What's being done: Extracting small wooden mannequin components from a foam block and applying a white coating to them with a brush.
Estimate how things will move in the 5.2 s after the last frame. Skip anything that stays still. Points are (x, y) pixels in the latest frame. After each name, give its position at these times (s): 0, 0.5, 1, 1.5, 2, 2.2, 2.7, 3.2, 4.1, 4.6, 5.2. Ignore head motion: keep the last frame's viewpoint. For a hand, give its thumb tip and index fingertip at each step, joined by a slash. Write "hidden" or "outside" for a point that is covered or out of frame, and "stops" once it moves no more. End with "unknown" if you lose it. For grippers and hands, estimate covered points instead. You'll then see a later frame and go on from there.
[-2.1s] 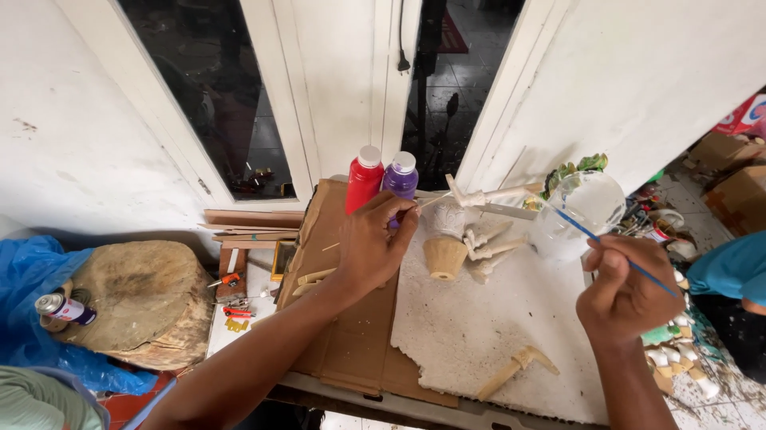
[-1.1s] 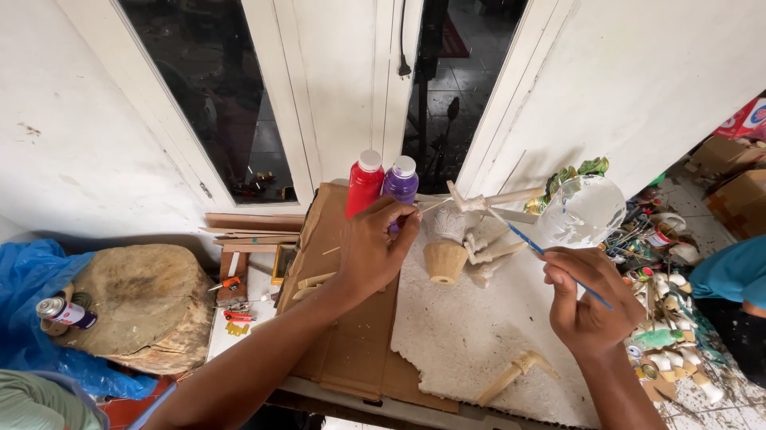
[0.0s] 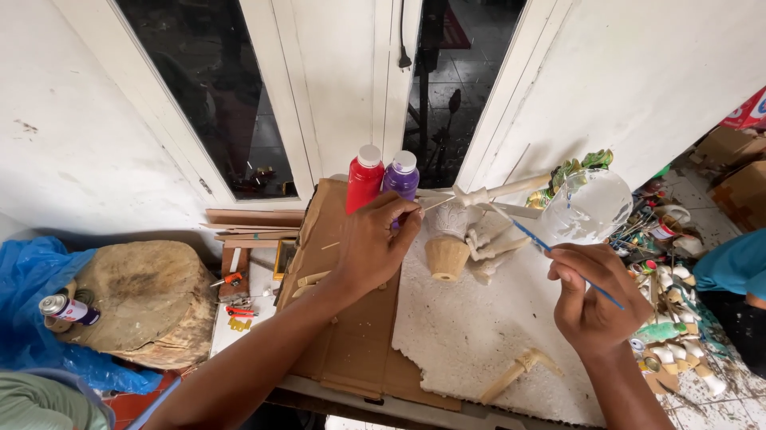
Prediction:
blue paintbrush: (555, 254) (583, 245) (598, 240) (574, 246) (583, 246) (574, 237) (598, 233) (609, 238) (615, 217) (618, 247) (598, 238)
left hand: (415, 213)/(419, 213) (421, 221)/(427, 221) (424, 222)/(428, 225) (425, 223)/(429, 224) (426, 224)/(428, 226) (429, 227)/(432, 227) stops
right hand: (569, 266)/(557, 256) (594, 249)/(581, 240) (608, 246)/(598, 235) (591, 253)/(574, 244) (606, 254)/(588, 246) (588, 242)/(574, 235) (613, 237)/(598, 229) (630, 248)/(614, 238) (622, 211)/(625, 211) (634, 264)/(618, 246) (609, 250)/(594, 237)

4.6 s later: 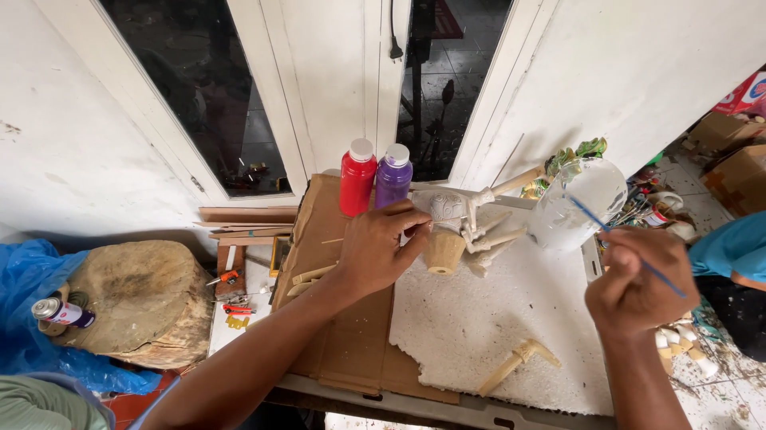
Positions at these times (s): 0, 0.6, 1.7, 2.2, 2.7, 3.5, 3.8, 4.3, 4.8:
blue paintbrush: (615, 236) (596, 229) (547, 239) (555, 230) (564, 225) (581, 228) (585, 233) stops
left hand: (426, 225)/(428, 226) (429, 225)/(431, 225) (425, 221)/(427, 221) (421, 217)/(425, 218) (424, 218)/(428, 218) (429, 222)/(431, 224) (426, 220)/(429, 220) (421, 215)/(424, 215) (422, 211)/(426, 209)
right hand: (632, 253)/(616, 236) (607, 240)/(592, 228) (554, 253)/(546, 242) (568, 246)/(557, 231) (584, 232)/(564, 224) (600, 231)/(582, 228) (604, 235)/(585, 230) stops

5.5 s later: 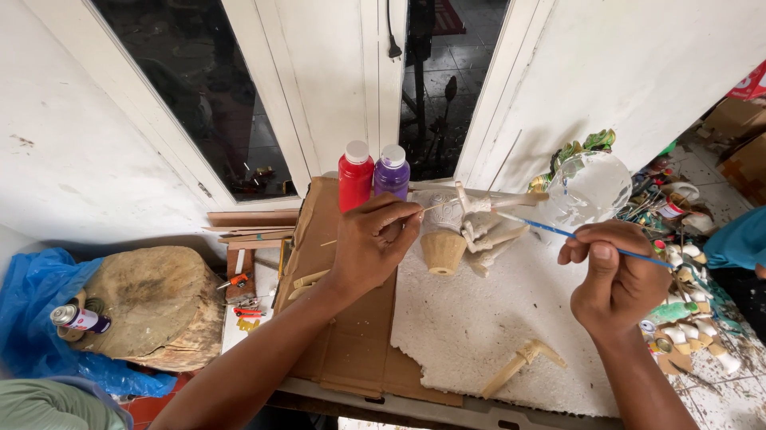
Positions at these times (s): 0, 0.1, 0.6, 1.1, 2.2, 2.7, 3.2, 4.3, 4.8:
blue paintbrush: (582, 239) (583, 240) (606, 225) (592, 228) (550, 246) (542, 242) (559, 243) (584, 241) (568, 242)
wooden mannequin limb on a skewer: (483, 204) (484, 204) (479, 196) (476, 187) (475, 190) (475, 181) (479, 183) (480, 187) (483, 197)
right hand: (606, 242)/(585, 239) (609, 243)/(588, 241) (627, 230)/(606, 227) (608, 239)/(589, 227) (565, 251)/(545, 252) (556, 248)/(543, 248) (577, 264)/(563, 247) (601, 252)/(582, 237) (582, 248)/(564, 238)

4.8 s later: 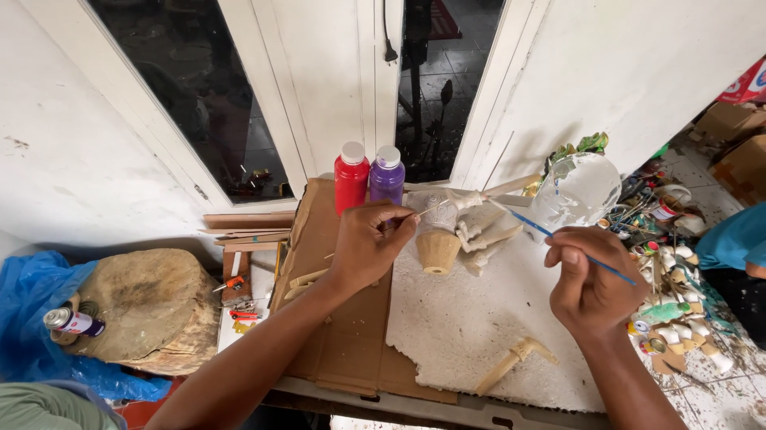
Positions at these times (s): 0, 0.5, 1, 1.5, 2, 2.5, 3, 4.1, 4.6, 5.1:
blue paintbrush: (560, 240) (613, 227) (624, 231) (614, 230) (605, 234) (616, 236) (605, 230) (616, 228) (599, 227) (669, 208)
right hand: (574, 246)/(556, 237) (633, 233)/(608, 231) (646, 243)/(628, 232) (633, 237)/(614, 230) (622, 240)/(602, 237) (636, 245)/(616, 233) (618, 236)/(591, 234) (631, 234)/(613, 229) (612, 232)/(590, 226) (684, 202)/(646, 230)

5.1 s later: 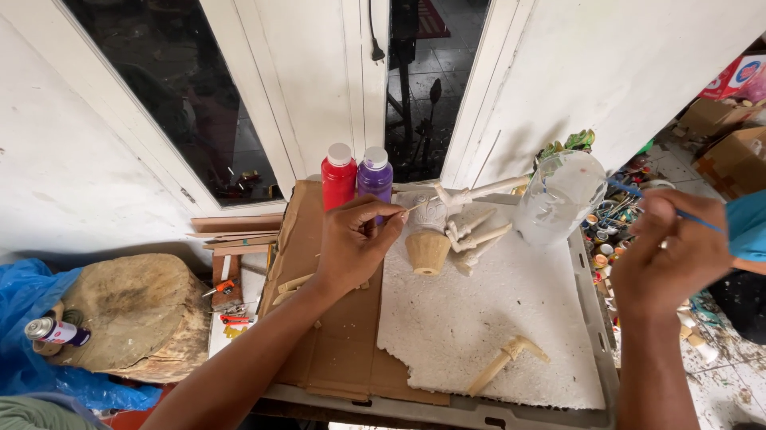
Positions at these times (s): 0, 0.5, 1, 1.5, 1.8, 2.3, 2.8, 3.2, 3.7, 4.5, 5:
blue paintbrush: (656, 204) (607, 198) (593, 240) (587, 231) (570, 233) (576, 229) (566, 233) (560, 239) (570, 236) (574, 220) (561, 229)
right hand: (670, 198)/(633, 227) (608, 191)/(612, 201) (598, 260)/(593, 240) (593, 246)/(583, 235) (575, 248)/(568, 237) (585, 241)/(573, 234) (572, 251)/(562, 240) (560, 253)/(557, 241) (576, 252)/(565, 241) (586, 229)/(574, 221) (569, 241)/(557, 235)

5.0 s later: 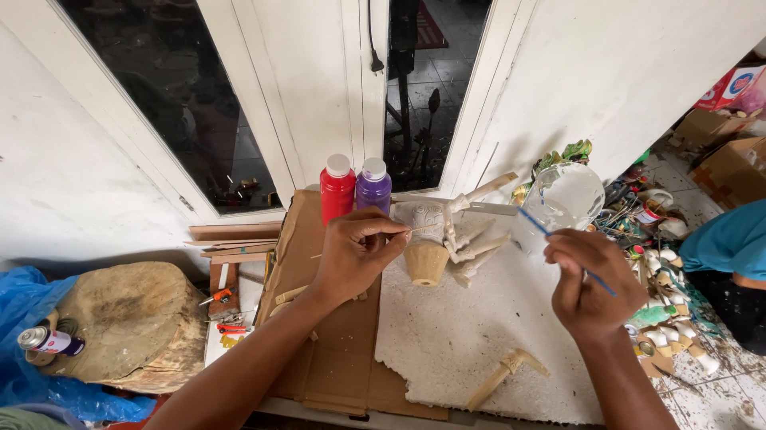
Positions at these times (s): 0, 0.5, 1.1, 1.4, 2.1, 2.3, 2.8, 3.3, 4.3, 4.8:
blue paintbrush: (558, 241) (568, 235) (537, 248) (552, 237) (599, 242) (570, 243) (567, 242) (586, 236) (593, 236) (559, 245)
right hand: (565, 253)/(553, 247) (581, 245)/(568, 235) (548, 263)/(537, 252) (564, 249)/(553, 240) (609, 259)/(599, 240) (582, 253)/(570, 243) (582, 255)/(568, 244) (602, 248)/(587, 236) (607, 245)/(591, 232) (575, 258)/(559, 245)

